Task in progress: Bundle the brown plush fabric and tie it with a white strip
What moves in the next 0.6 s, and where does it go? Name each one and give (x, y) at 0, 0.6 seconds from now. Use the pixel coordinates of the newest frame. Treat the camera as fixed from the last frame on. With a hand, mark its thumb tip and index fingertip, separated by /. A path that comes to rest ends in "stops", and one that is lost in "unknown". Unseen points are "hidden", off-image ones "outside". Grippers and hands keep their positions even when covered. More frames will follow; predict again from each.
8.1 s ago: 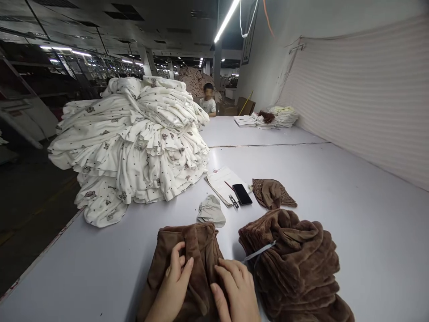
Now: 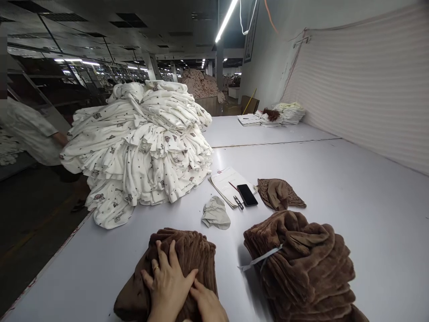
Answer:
right hand: (194, 306)/(196, 282) (212, 276)/(210, 272)

